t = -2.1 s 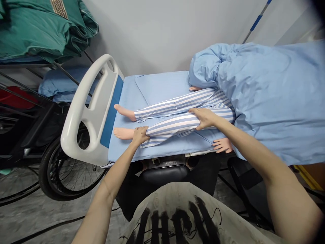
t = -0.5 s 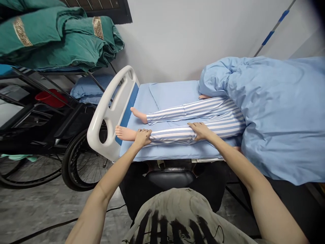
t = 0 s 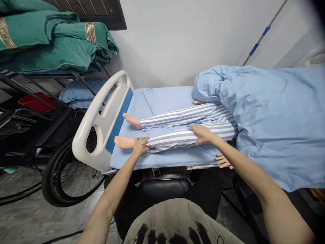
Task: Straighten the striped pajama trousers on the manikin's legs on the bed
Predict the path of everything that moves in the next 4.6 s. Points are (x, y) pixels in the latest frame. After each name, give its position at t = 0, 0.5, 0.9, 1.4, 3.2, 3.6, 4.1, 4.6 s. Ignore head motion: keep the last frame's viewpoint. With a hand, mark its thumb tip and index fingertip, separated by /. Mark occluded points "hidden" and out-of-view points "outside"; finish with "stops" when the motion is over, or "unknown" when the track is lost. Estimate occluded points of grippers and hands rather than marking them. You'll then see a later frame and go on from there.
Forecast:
manikin leg in striped pajama trousers: (175, 139) (177, 135) (175, 135) (171, 139) (171, 142) stops
left hand: (148, 147)/(149, 140) (151, 144)/(152, 136) (149, 142)/(150, 135) (140, 144)/(143, 140) (141, 146)/(144, 143) (142, 146)/(145, 143) (140, 146)/(145, 141) (137, 148)/(143, 141)
right hand: (194, 143)/(186, 126) (199, 139)/(192, 122) (198, 140)/(191, 122) (189, 145)/(182, 131) (186, 147)/(181, 134) stops

